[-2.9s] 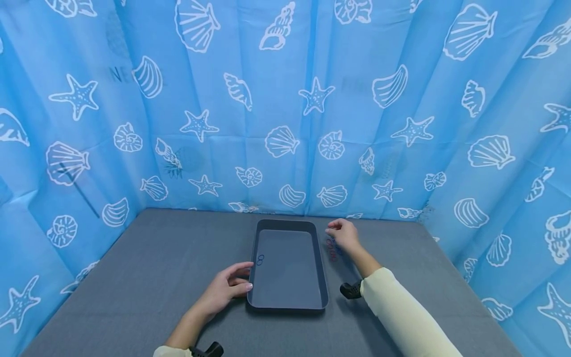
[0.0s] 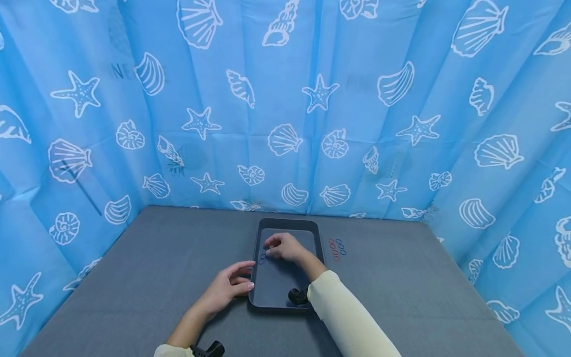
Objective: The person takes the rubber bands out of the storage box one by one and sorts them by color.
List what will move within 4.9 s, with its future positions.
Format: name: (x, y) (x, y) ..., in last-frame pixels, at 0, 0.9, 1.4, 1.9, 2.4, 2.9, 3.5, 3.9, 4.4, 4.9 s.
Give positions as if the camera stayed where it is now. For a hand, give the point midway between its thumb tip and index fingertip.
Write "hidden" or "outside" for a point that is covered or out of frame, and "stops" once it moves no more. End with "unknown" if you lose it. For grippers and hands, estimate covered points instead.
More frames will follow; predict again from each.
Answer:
blue rubber band: (263, 257) (263, 256) (263, 258) (265, 257) (265, 257) (266, 257) (269, 253) (280, 248) (294, 242) (313, 238)
right hand: (272, 248) (270, 255) (270, 256) (272, 256) (272, 256) (272, 256) (276, 251) (286, 246) (300, 240) (319, 236)

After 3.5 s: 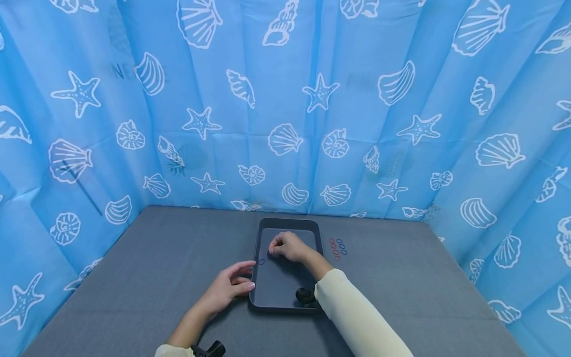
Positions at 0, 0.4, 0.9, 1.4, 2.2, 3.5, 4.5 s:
blue rubber band: (269, 253) (280, 248) (294, 241) (313, 237) (335, 248) (345, 256) (344, 257)
right hand: (276, 250) (286, 246) (300, 240) (320, 236) (342, 247) (353, 256) (348, 242)

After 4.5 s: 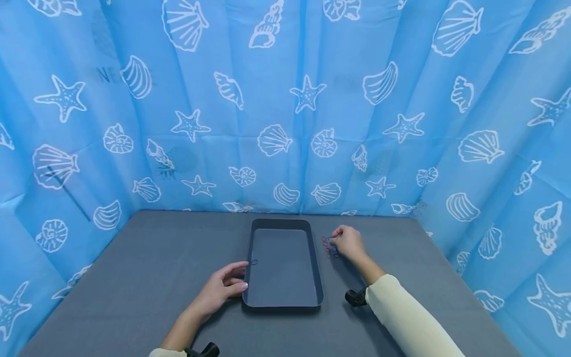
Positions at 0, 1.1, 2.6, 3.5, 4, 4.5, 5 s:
right hand: (338, 239) (307, 225) (265, 249) (261, 262) stops

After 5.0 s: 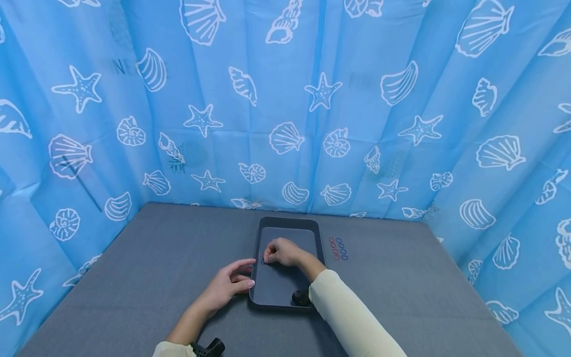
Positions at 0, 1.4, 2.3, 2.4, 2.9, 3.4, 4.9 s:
blue rubber band: (265, 261) (276, 244) (309, 239) (312, 241) (328, 254) (341, 265) (348, 263)
right hand: (272, 260) (282, 242) (315, 238) (318, 240) (334, 252) (347, 264) (356, 261)

